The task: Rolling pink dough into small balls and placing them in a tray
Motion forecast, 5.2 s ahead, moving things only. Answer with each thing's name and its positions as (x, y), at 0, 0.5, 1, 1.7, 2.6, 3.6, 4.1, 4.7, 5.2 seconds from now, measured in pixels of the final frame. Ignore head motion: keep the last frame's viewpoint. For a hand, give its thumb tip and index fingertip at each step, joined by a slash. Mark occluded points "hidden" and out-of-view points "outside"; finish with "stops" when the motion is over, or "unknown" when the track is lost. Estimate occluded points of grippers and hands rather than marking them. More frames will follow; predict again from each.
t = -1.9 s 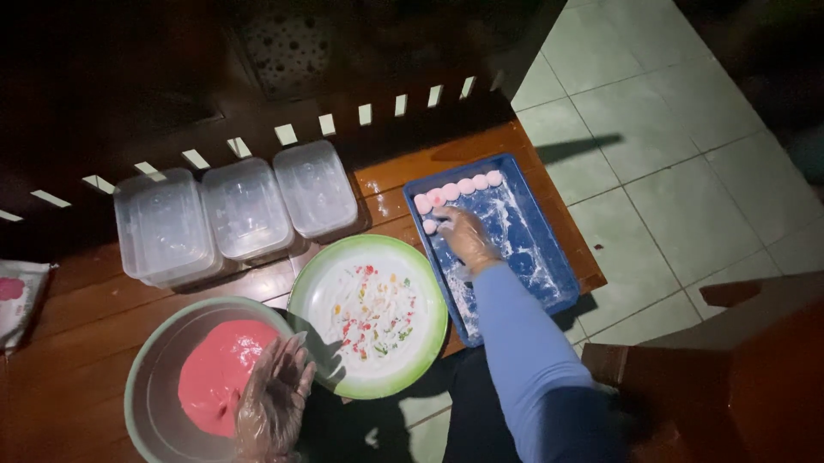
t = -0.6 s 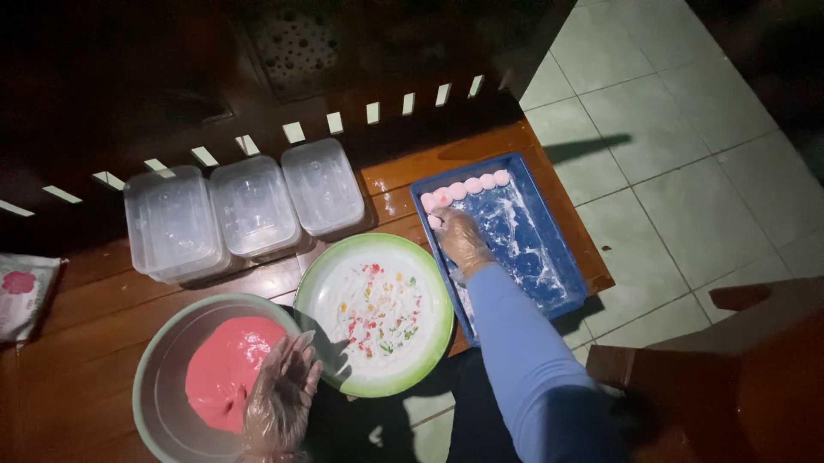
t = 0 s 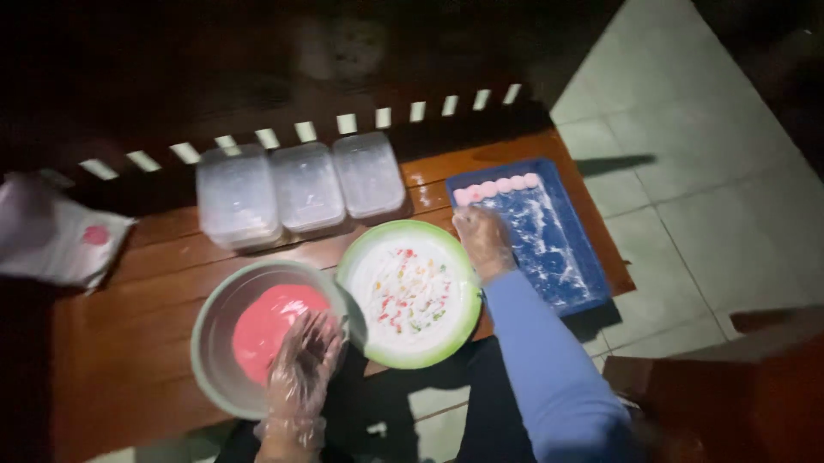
small piece of bright pink dough: hidden hidden hidden (285, 350) (280, 354) (290, 352) (295, 335) (296, 333) (288, 339)
left hand: (298, 326)/(309, 313) (207, 335)/(205, 327) (215, 362)/(203, 348) (232, 377)/(221, 365) (234, 369)/(223, 358) (233, 371)/(225, 358) (290, 356)/(276, 329) (295, 350)/(294, 341) (295, 352)/(288, 337)
right hand: (466, 219)/(465, 227) (377, 309)/(378, 295) (276, 368)/(268, 342) (287, 344)/(283, 338) (278, 353)/(278, 347) (288, 357)/(293, 350) (288, 350)/(293, 326) (288, 339)/(279, 324) (282, 344)/(276, 326)

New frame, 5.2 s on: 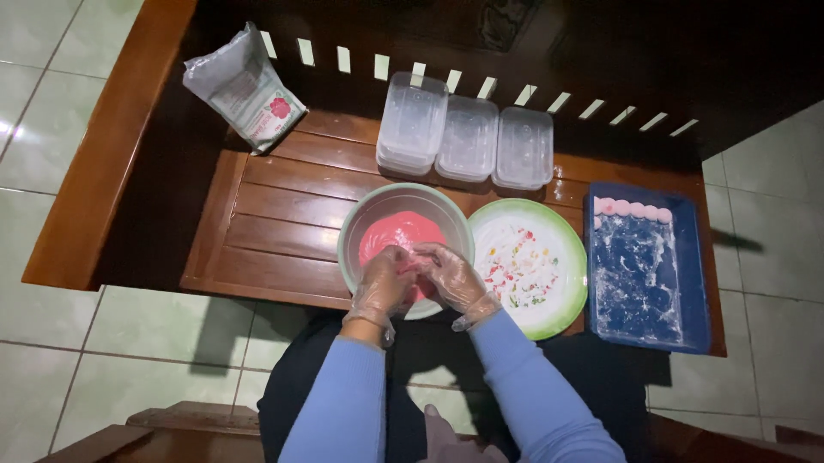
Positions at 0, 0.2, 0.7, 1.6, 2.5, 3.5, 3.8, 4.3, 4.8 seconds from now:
small piece of bright pink dough: (415, 262) (414, 266) (418, 269) (485, 273) (515, 252) (503, 257) (501, 249) (506, 252) (510, 246)
left hand: (414, 276)/(410, 261) (411, 267)/(407, 266) (412, 268)/(410, 267) (401, 244)/(391, 232) (510, 255)/(501, 243) (505, 260)/(494, 250) (495, 260)/(485, 246) (514, 262)/(503, 243) (522, 260)/(502, 235)
right hand: (412, 264)/(410, 247) (412, 264)/(404, 249) (404, 284)/(408, 260) (478, 287)/(487, 255) (518, 257)/(521, 236) (504, 262)/(506, 251) (521, 254)/(517, 228) (518, 251)/(513, 247) (515, 251)/(512, 241)

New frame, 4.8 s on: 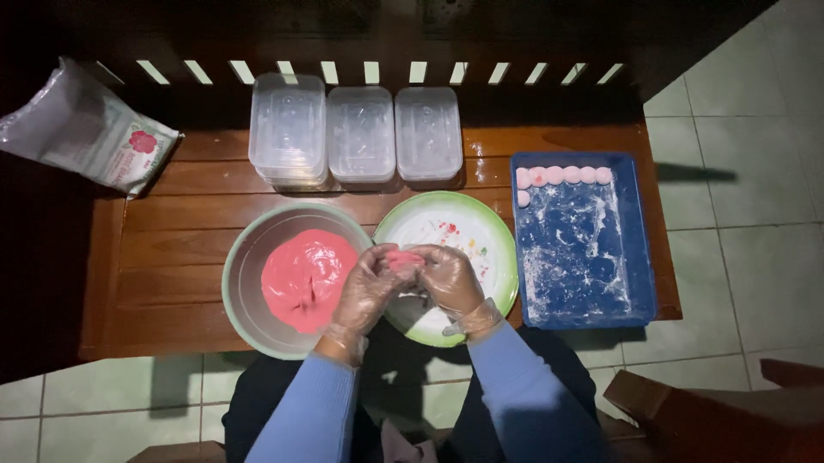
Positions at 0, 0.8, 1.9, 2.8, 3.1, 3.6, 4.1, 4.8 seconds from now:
left hand: (417, 274)/(398, 245) (413, 259)/(404, 246) (371, 260)/(378, 269) (415, 271)/(409, 256) (399, 267)/(390, 249) (409, 268)/(399, 257) (379, 262)/(383, 268) (400, 270)/(401, 258)
right hand: (406, 266)/(402, 254) (399, 266)/(397, 253) (429, 247)/(428, 230) (404, 268)/(409, 256) (417, 255)/(420, 236) (411, 260)/(413, 246) (434, 245)/(429, 243) (400, 275)/(404, 261)

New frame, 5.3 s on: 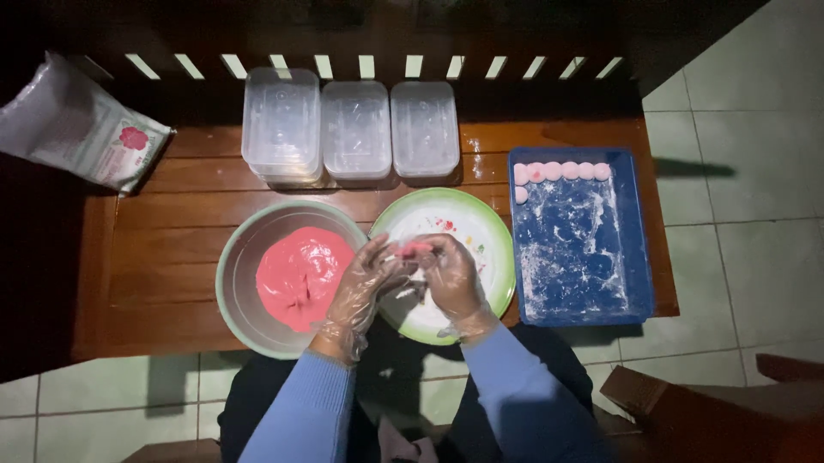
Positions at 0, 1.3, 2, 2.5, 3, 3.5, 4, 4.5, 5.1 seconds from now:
small piece of bright pink dough: (415, 248) (404, 255) (410, 250) (395, 250) (405, 257) (406, 258) (400, 256) (407, 249) (410, 253)
left hand: (399, 263)/(388, 236) (385, 254)/(382, 250) (386, 262)/(386, 253) (388, 258)/(384, 249) (400, 267)/(392, 243) (390, 258)/(388, 242) (393, 253)/(388, 244) (385, 254)/(381, 248) (393, 258)/(395, 253)
right hand: (406, 251)/(407, 245) (422, 248)/(420, 239) (425, 235)/(433, 231) (416, 252)/(413, 229) (404, 264)/(410, 242) (395, 271)/(400, 247) (395, 273)/(398, 247) (426, 247)/(427, 232) (418, 249)/(428, 250)

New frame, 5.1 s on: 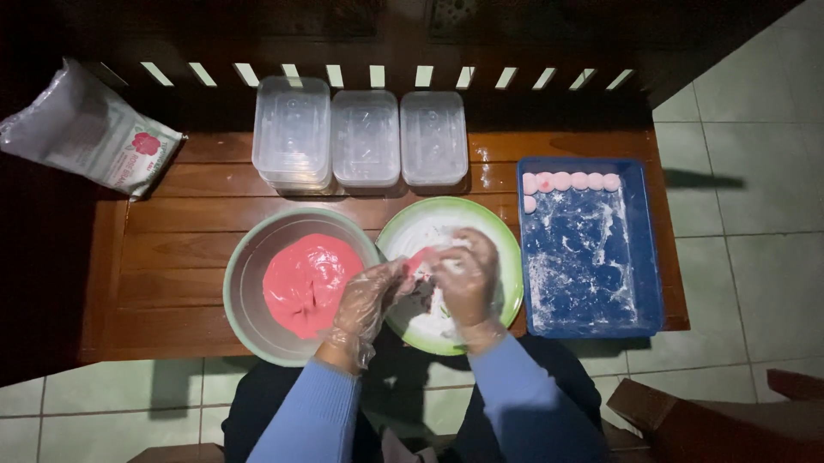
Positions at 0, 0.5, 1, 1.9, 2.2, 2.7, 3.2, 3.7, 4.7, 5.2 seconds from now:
small piece of bright pink dough: (418, 261) (404, 261) (411, 266) (402, 268) (406, 266) (404, 269) (407, 278) (404, 288) (408, 283) (404, 275)
left hand: (401, 265)/(403, 260) (396, 263)/(397, 254) (411, 281)/(403, 257) (397, 268)/(393, 256) (400, 267)/(397, 257) (400, 267)/(398, 256) (403, 271)/(403, 266) (407, 278)/(404, 271) (407, 275)/(402, 265) (400, 273)/(398, 267)
right hand: (426, 257)/(436, 259) (415, 263)/(415, 242) (409, 276)/(417, 247) (406, 275)/(411, 258) (401, 275)/(410, 259) (417, 262)/(419, 246) (419, 268)/(416, 259) (408, 279)/(417, 261) (391, 295)/(393, 269) (397, 305)/(398, 255)

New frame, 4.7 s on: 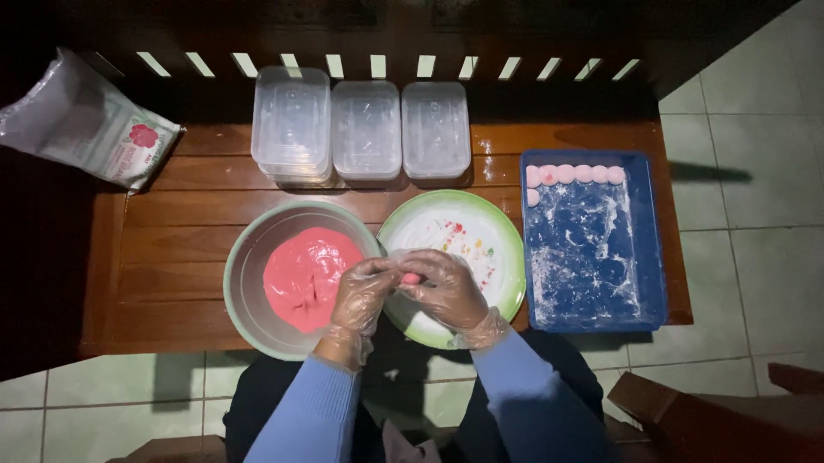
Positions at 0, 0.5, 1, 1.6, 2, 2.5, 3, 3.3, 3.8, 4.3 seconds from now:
small piece of bright pink dough: (411, 278) (407, 270) (426, 271) (422, 276) (428, 264) (387, 287) hidden hidden hidden hidden
left hand: (410, 270)/(404, 260) (403, 267)/(401, 262) (415, 273)/(416, 264) (408, 270)/(404, 262) (398, 260)/(403, 252) (365, 246)/(398, 235) (356, 250)/(407, 231) (390, 272)/(437, 260) (328, 248)/(381, 219) (379, 332)/(378, 259)
right hand: (394, 290)/(396, 264) (400, 301)/(401, 250) (410, 274)/(417, 265) (406, 281)/(409, 264) (412, 270)/(417, 249) (377, 315)/(381, 249) (357, 372)/(340, 302) (377, 315)/(368, 262) (347, 373)/(347, 277) (387, 280)/(411, 234)

